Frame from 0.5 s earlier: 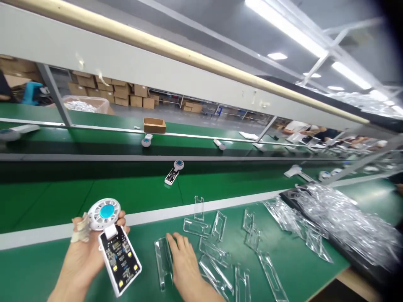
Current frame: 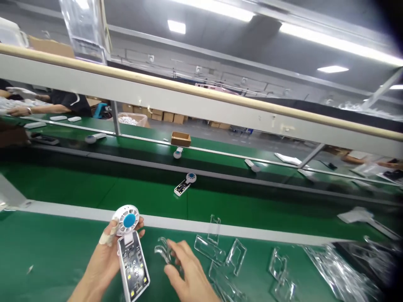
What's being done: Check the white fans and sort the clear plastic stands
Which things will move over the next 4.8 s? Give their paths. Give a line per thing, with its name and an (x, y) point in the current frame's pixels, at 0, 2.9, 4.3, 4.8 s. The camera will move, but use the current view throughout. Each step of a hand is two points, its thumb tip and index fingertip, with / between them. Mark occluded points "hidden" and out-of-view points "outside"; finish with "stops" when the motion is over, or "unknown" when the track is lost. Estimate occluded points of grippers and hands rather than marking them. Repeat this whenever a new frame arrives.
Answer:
white handheld fan with exposed circuit board: (132, 252) (103, 177) hidden hidden
white handheld fan with exposed circuit board: (185, 184) (160, 182) (173, 231) (176, 235)
left hand: (121, 219)/(133, 215) (165, 176)/(163, 175) (185, 221)/(182, 219) unknown

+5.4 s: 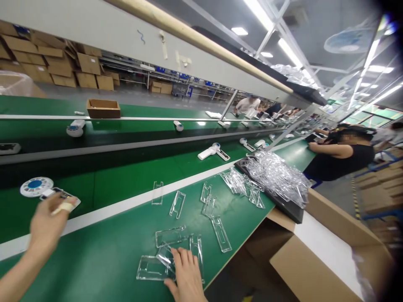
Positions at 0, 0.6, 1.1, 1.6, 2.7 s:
white handheld fan with exposed circuit board: (50, 194) (25, 209) (25, 209) hidden hidden
bunch of clear plastic stands: (153, 268) (161, 273) (181, 247) (180, 244) (156, 195)
clear plastic stand: (171, 237) (171, 244) (183, 235) hidden hidden
clear plastic stand: (197, 256) (197, 256) (218, 256) (211, 249) (198, 202)
left hand: (75, 197)/(60, 195) (139, 286)/(152, 263) (171, 246)/(171, 250) (171, 239)/(173, 239) (157, 195)/(153, 198)
right hand: (173, 281)/(172, 251) (181, 242)/(175, 247) (203, 234)/(196, 234) (208, 257)/(202, 230) (189, 214)/(183, 204)

